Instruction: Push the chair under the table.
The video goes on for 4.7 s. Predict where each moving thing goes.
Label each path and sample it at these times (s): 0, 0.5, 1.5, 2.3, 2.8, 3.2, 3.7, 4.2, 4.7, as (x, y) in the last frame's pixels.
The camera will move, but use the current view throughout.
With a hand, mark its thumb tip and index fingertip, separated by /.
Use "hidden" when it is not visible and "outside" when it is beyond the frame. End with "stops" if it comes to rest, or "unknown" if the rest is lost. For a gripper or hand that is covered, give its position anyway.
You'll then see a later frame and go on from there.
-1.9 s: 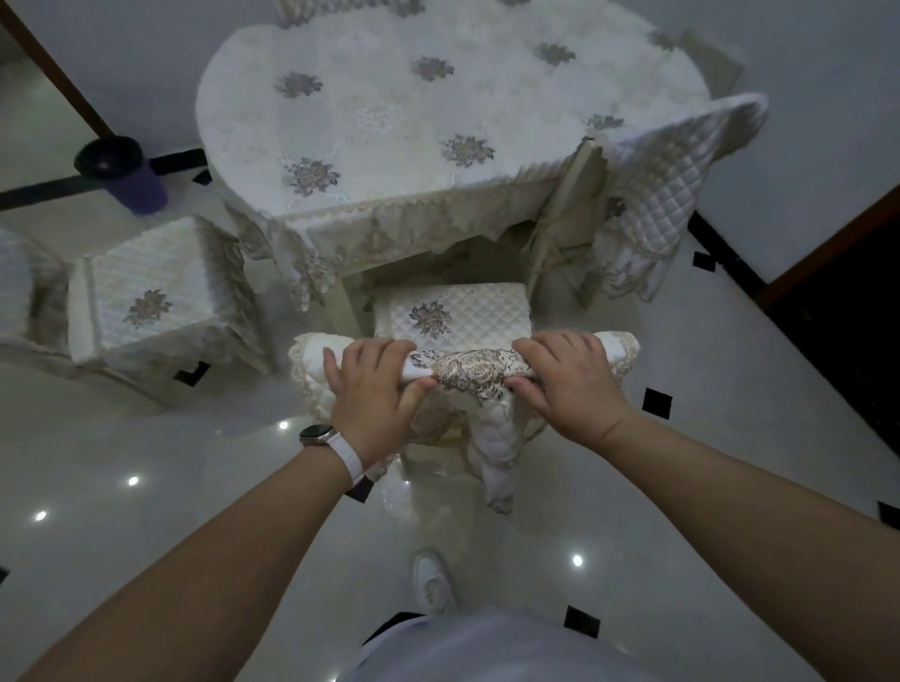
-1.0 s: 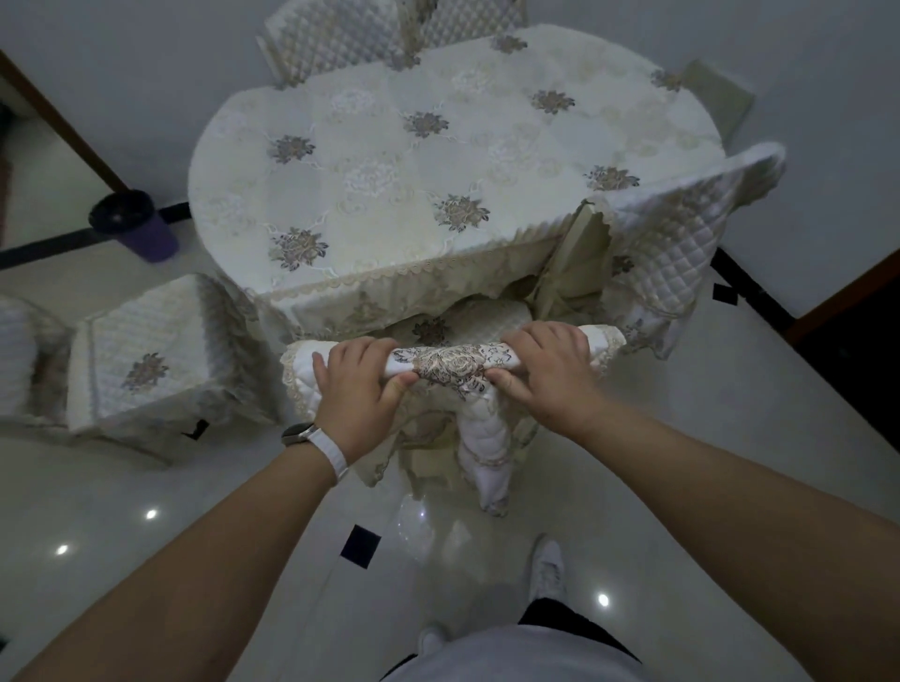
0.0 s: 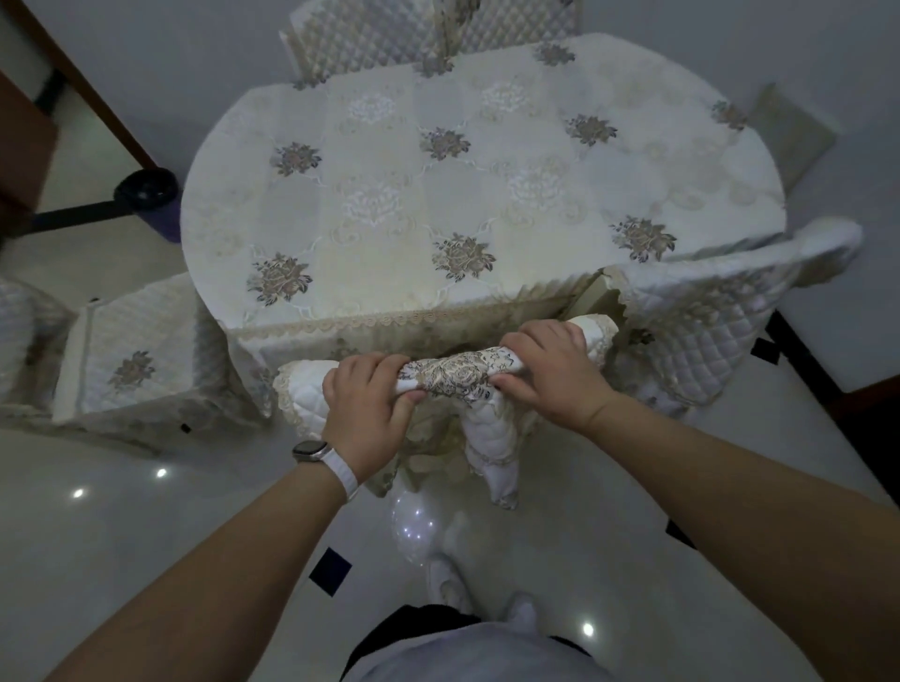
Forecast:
white quilted chair with floral top: (453, 394) (451, 367) (465, 367) (461, 363) (438, 381) stops
white quilted dining chair: (710, 316) (710, 316) (710, 316) (710, 316) (710, 316) (710, 316) (710, 316) (698, 303) (698, 304)
left hand: (415, 388)/(404, 368) (410, 361)/(402, 346) (426, 358)/(418, 338) (430, 356)/(418, 340) (601, 313)/(586, 293) (703, 292)/(680, 271) (734, 283)/(703, 265) (730, 275)/(690, 265) (719, 278)/(687, 271)
right hand: (494, 372)/(508, 348) (486, 347)/(502, 324) (498, 340)/(512, 316) (508, 341)/(514, 314) (649, 306)/(640, 281) (752, 290)/(748, 267) (778, 285)/(773, 256) (786, 267)/(765, 249) (778, 267)/(768, 252)

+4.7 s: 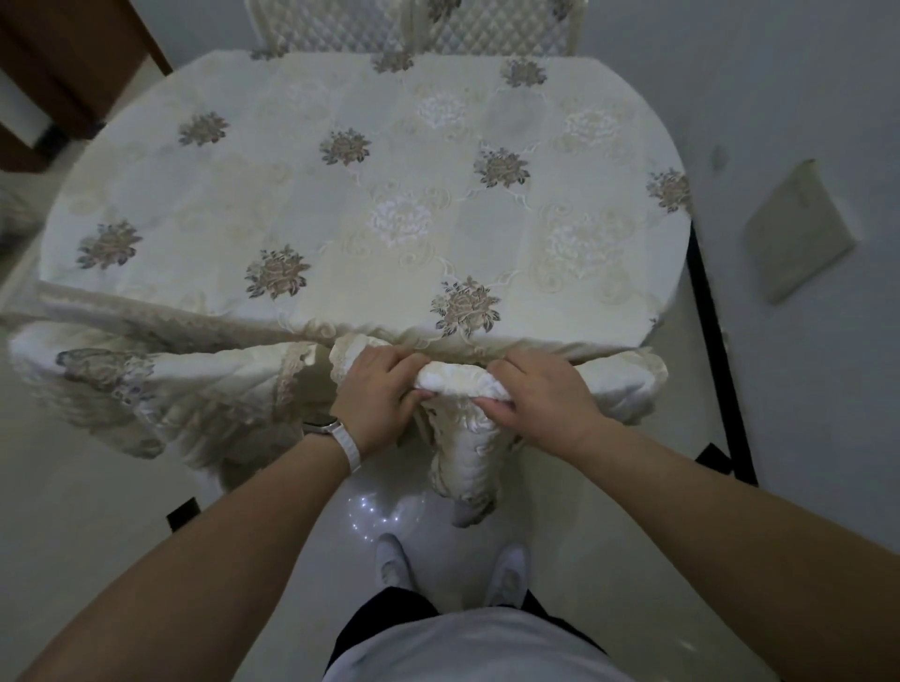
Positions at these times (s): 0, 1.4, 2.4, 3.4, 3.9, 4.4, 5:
left hand: (428, 387)/(419, 365) (425, 390)/(422, 366) (409, 415)/(399, 378) outside outside outside outside
right hand: (481, 397)/(499, 375) (479, 393)/(497, 374) (448, 408)/(456, 378) outside outside outside outside

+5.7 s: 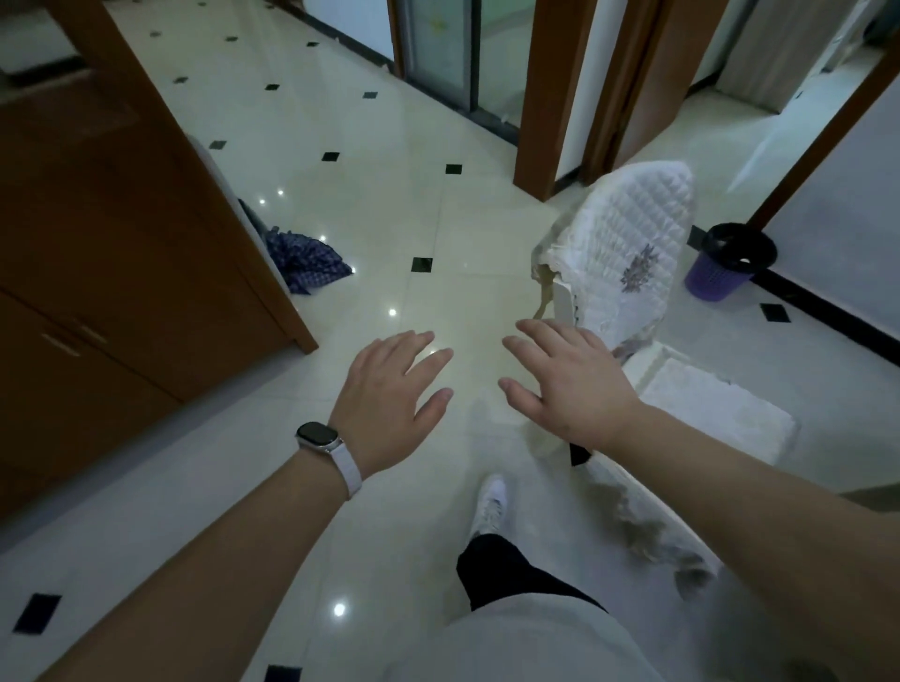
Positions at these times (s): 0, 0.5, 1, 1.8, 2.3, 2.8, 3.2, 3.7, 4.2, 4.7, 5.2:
white quilted chair with floral seat: (647, 337) (647, 337) (647, 337) (647, 337) (647, 337) (647, 337) (647, 337) (617, 345) (620, 350) (679, 382) (733, 419)
left hand: (441, 390)/(440, 356) (448, 205)/(446, 186) (455, 129)/(458, 124) (557, 74)/(571, 71) (638, 75)/(656, 75) (636, 111)/(654, 121) (614, 148)/(630, 166) (617, 163)/(638, 177) (634, 172)/(654, 195) (720, 183)/(745, 199) (824, 193)/(846, 210)
right hand: (507, 378)/(516, 345) (503, 192)/(510, 181) (502, 133)/(514, 128) (572, 93)/(590, 97) (642, 98)/(662, 108) (606, 131)/(619, 154) (571, 163)/(579, 192) (589, 184)/(606, 209) (609, 189)/(618, 219) (695, 205)/(709, 232) (791, 229)/(808, 255)

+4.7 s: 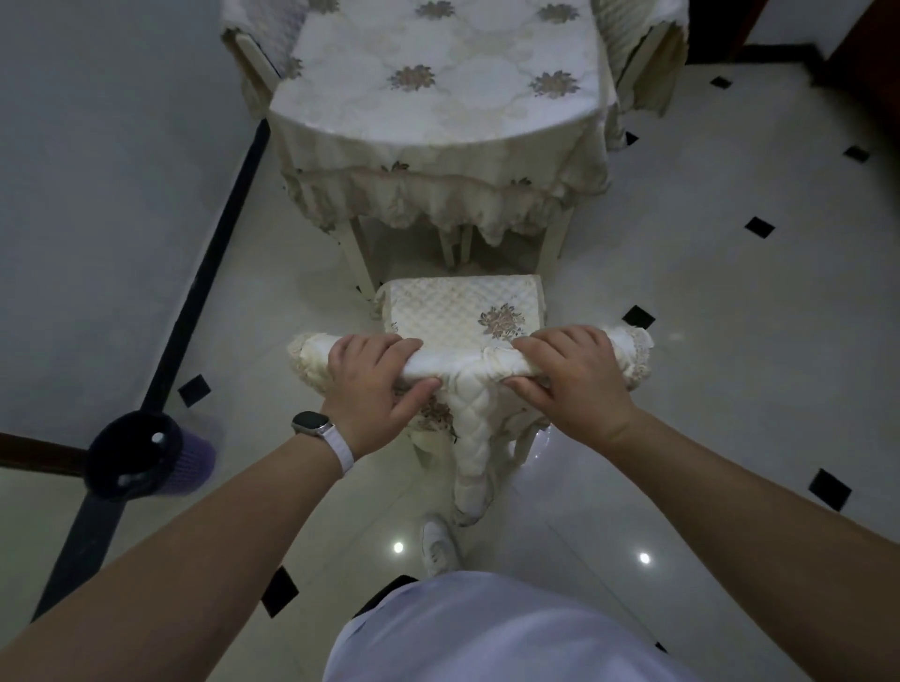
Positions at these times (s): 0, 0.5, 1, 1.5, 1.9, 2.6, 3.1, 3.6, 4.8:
white quilted chair with floral seat: (468, 368) (476, 311) (458, 299) (471, 270) (487, 254) (450, 234) (468, 227) stops
left hand: (431, 376)/(413, 348) (423, 262)/(408, 249) (406, 232)/(393, 220) (428, 177)/(414, 170) (470, 151)/(449, 152) (423, 124)/(409, 122) (429, 110)/(419, 111) (431, 118)/(417, 116) (439, 123)/(422, 122)
right hand: (508, 374)/(523, 344) (494, 269)/(517, 246) (471, 240)/(498, 230) (492, 180)/(515, 169) (529, 148)/(548, 135) (491, 119)/(508, 113) (493, 111)/(510, 102) (493, 115)/(512, 109) (498, 122)/(516, 113)

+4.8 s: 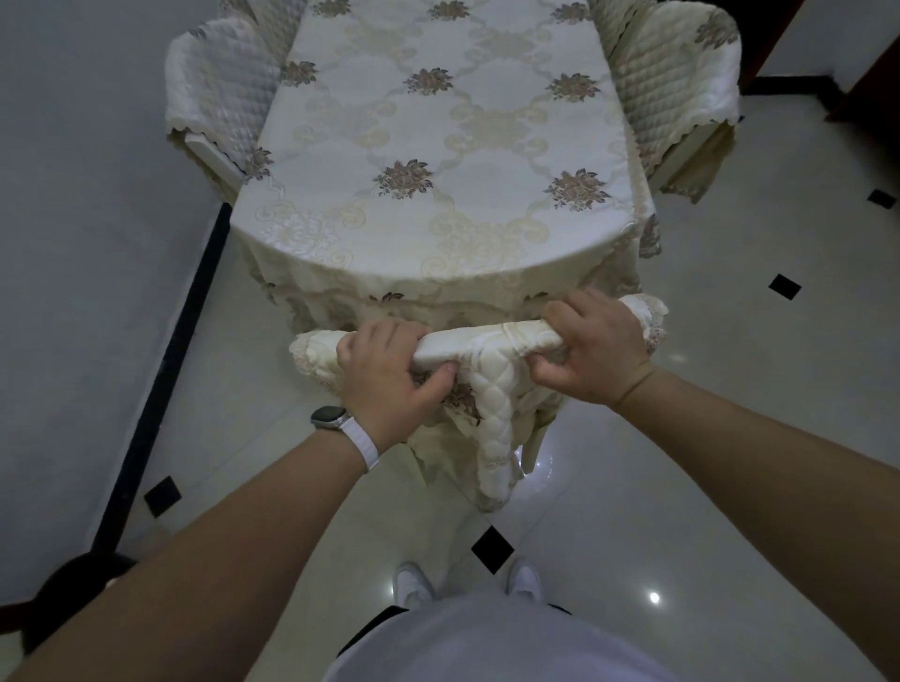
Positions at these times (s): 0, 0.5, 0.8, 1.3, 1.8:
white quilted chair with floral seat: (481, 373) (443, 390) (467, 407) (465, 436) (463, 437)
left hand: (448, 362)/(424, 344) (402, 386)/(382, 362) (433, 412)/(413, 388) (430, 448)/(416, 418) (424, 444)/(409, 416)
right hand: (530, 347)/(554, 325) (483, 381)/(508, 361) (511, 401)/(533, 375) (510, 438)/(531, 413) (510, 438)/(530, 414)

